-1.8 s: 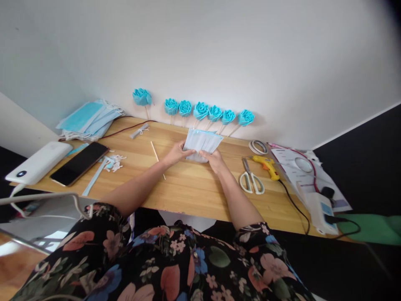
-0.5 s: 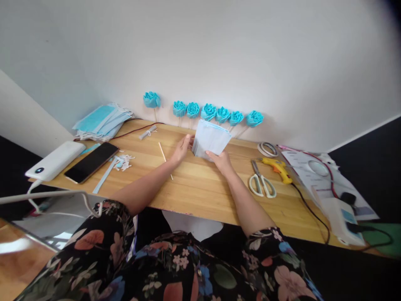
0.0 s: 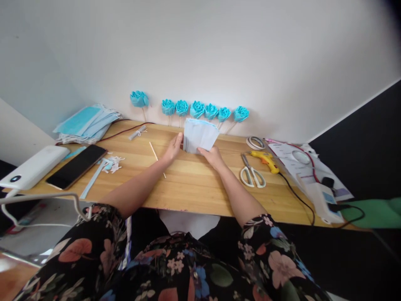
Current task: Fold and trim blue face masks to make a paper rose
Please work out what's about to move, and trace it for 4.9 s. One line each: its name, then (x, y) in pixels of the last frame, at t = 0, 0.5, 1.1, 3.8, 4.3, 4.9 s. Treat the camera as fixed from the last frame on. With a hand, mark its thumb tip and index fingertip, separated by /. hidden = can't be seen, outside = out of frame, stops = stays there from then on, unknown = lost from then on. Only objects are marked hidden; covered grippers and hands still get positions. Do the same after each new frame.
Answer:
stack of blue face masks: (199, 136) (215, 126) (213, 135) (191, 140) stops
left hand: (182, 132)/(189, 137) (184, 134)/(192, 138) (184, 140)/(187, 140) (185, 143)/(187, 147) (185, 144)/(185, 147) (188, 149)/(184, 148)
right hand: (198, 148)/(198, 146) (214, 137)/(212, 139) (211, 139)/(213, 148) (197, 144)/(193, 150) (194, 149)/(192, 147) (194, 149)/(199, 156)

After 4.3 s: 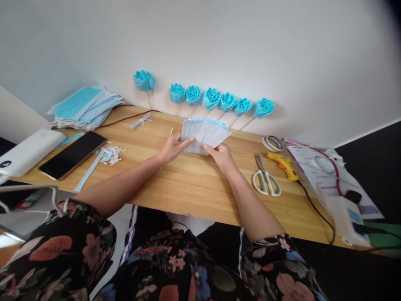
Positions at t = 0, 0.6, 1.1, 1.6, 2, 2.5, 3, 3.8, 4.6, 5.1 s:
stack of blue face masks: (204, 135) (202, 133) (206, 133) (206, 144) (204, 143) (211, 124) (206, 128) (203, 133) (205, 132) (199, 132)
left hand: (194, 139)/(193, 143) (196, 145)/(191, 143) (196, 144)/(195, 140) (187, 130)/(190, 131) (182, 125)/(185, 124) (198, 145)/(198, 126) (201, 136)/(199, 132) (203, 139)/(200, 138) (196, 130)/(199, 136) (193, 128)/(198, 132)
right hand: (204, 146)/(201, 143) (203, 145)/(207, 153) (202, 146)/(202, 149) (221, 144)/(218, 141) (219, 143)/(216, 142) (215, 138)/(218, 136) (206, 139)/(209, 129) (207, 139)/(209, 140) (212, 138)/(214, 149) (225, 133)/(223, 133)

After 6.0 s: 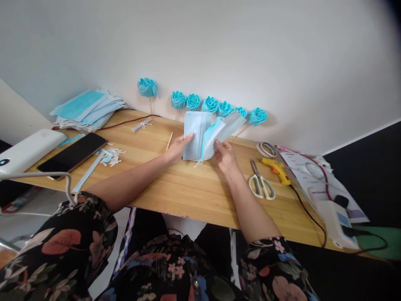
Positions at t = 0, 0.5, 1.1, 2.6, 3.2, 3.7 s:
right hand: (215, 141)/(215, 141) (210, 142)/(210, 141) (215, 141)/(214, 141) (216, 140)/(220, 132) (233, 136)/(230, 140) (209, 142)/(211, 143)

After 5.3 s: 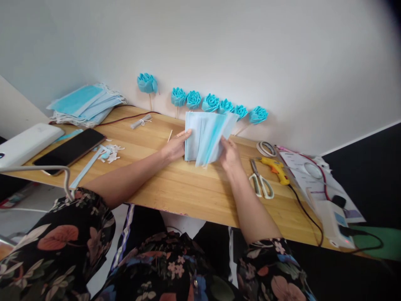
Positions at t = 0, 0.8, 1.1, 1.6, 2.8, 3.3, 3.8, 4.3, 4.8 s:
stack of blue face masks: (204, 137) (203, 137) (197, 133) (207, 138) (207, 135) (172, 99) (180, 89) (178, 99) (200, 128)
thin wooden stick: (168, 143) (168, 143) (168, 143) (168, 143) (168, 143) (168, 143) (155, 153) (156, 147) hidden
right hand: (222, 137)/(218, 139) (217, 139)/(218, 137) (241, 132)/(240, 128) (216, 137)/(216, 137) (219, 139)/(213, 128) (171, 153)/(164, 149) (157, 153)/(156, 145) (147, 151)/(149, 152) (215, 134)/(203, 132)

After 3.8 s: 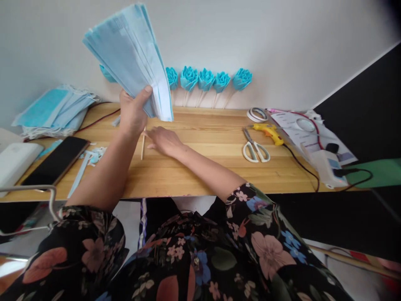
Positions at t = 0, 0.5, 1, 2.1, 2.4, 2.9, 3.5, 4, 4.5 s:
stack of blue face masks: (135, 60) (142, 77) (177, 105) (180, 122) (178, 124) (162, 127) stops
single blue face mask: hidden hidden hidden hidden hidden (190, 116) (177, 128) (181, 129) (179, 116)
left hand: (151, 87)/(147, 79) (151, 93)/(146, 85) (177, 115)/(175, 112) (173, 120)/(173, 116) (174, 123)/(172, 115) (172, 117)/(162, 102) (178, 120)/(176, 116) (183, 126)/(183, 122) (183, 125)/(178, 131)
right hand: (147, 146)/(144, 139) (137, 146)/(139, 147) (199, 111)/(188, 113) (191, 126)/(188, 127) (191, 126)/(187, 126) (195, 118)/(191, 118) (194, 121)/(188, 110) (193, 129)/(186, 126) (191, 124)/(192, 128)

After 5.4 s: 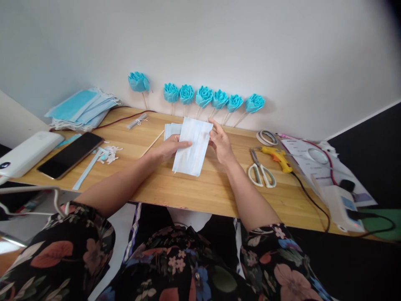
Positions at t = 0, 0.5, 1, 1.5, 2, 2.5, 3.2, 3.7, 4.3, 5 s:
single blue face mask: (192, 146) (203, 135) (189, 128) (178, 126) (182, 128) (195, 110) (200, 100) (200, 107) stops
white-handled scissors: (259, 170) (259, 170) (259, 170) (259, 170) (254, 165) (251, 146) (228, 144) stops
left hand: (193, 144)/(194, 144) (193, 141)/(193, 140) (196, 143)/(203, 128) (189, 132)/(186, 121) (189, 130)/(190, 128) (205, 111)/(206, 113) (219, 107)/(211, 121) (221, 118)/(213, 130) stops
right hand: (209, 130)/(206, 120) (224, 123)/(221, 126) (218, 123)/(215, 129) (243, 159)/(240, 157) (249, 165)/(255, 162) (262, 138)/(240, 135) (223, 142)/(218, 135) stops

